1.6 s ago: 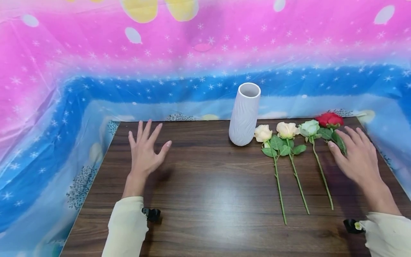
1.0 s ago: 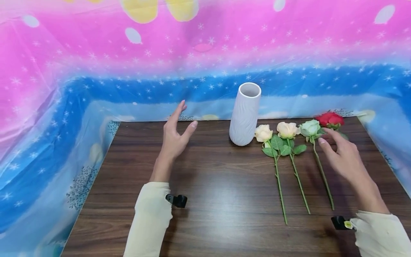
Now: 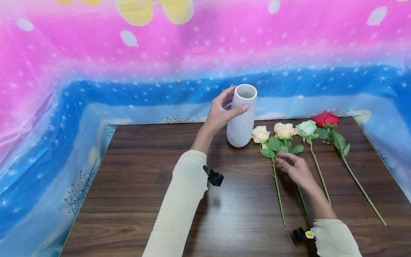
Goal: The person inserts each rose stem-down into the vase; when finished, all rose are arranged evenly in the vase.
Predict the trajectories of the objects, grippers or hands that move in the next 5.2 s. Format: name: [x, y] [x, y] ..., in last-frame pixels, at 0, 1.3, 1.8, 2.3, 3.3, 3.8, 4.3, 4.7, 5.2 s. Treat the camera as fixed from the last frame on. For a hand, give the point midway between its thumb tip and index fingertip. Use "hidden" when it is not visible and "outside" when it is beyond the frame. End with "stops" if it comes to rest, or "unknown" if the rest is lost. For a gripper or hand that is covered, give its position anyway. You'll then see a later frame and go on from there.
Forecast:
peach rose with broad leaves: [270, 153] [272, 152] [273, 151] [276, 148] [300, 109] [303, 98] [308, 82] [316, 68] [314, 47]
right hand: [269, 156] [267, 161] [266, 158] [270, 156] [285, 118] [287, 102] [292, 88] [296, 77] [294, 59]

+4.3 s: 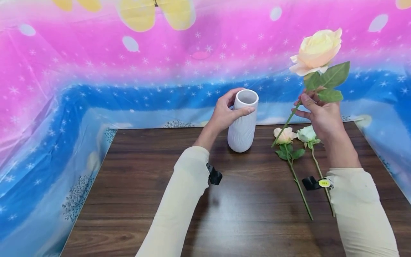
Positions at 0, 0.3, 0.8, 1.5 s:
peach rose with broad leaves: [310, 87] [318, 74] [315, 53] hidden
right hand: [294, 93] [298, 83] [296, 65] unknown

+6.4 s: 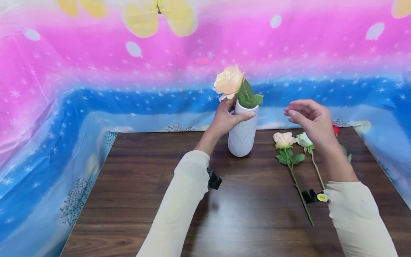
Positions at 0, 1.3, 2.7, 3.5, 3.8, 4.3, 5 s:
peach rose with small leaves: [289, 163] [289, 163] [287, 156] [293, 140] [293, 138] [295, 131] [300, 124]
right hand: [280, 110] [284, 160] [281, 161] [284, 145] [284, 142] [285, 135] [290, 127]

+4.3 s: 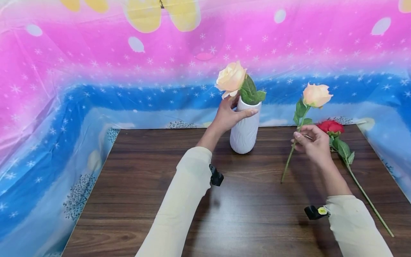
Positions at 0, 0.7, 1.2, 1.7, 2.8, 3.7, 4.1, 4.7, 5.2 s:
peach rose with small leaves: [300, 125] [307, 118] [310, 112] [310, 111] [320, 84] [326, 58] [327, 39] [320, 25] [301, 36]
right hand: [287, 132] [293, 124] [297, 118] [296, 115] [304, 92] [310, 65] [312, 47] [304, 33] [284, 47]

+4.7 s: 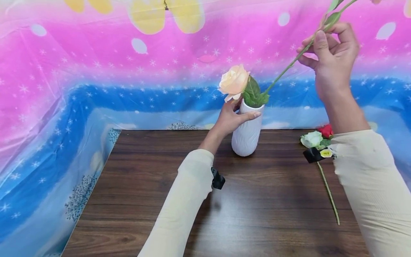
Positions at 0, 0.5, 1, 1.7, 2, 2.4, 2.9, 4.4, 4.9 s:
peach rose with small leaves: [324, 29] [305, 40] [284, 58] [266, 75] [272, 76] [271, 74] [263, 85] [270, 87] [270, 87]
right hand: [308, 37] [288, 51] [267, 70] [254, 90] [259, 83] [261, 78] [250, 86] [283, 131] [310, 147]

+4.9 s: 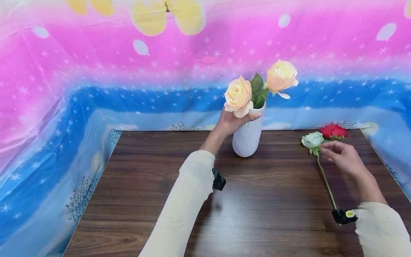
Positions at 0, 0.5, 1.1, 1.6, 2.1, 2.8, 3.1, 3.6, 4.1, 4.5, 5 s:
pale green rose: [319, 160] [319, 161] [322, 161] [318, 160] [318, 154] [317, 144] [315, 139] [313, 127] [313, 118] [316, 104] [333, 84]
right hand: [311, 148] [310, 159] [310, 162] [306, 161] unknown

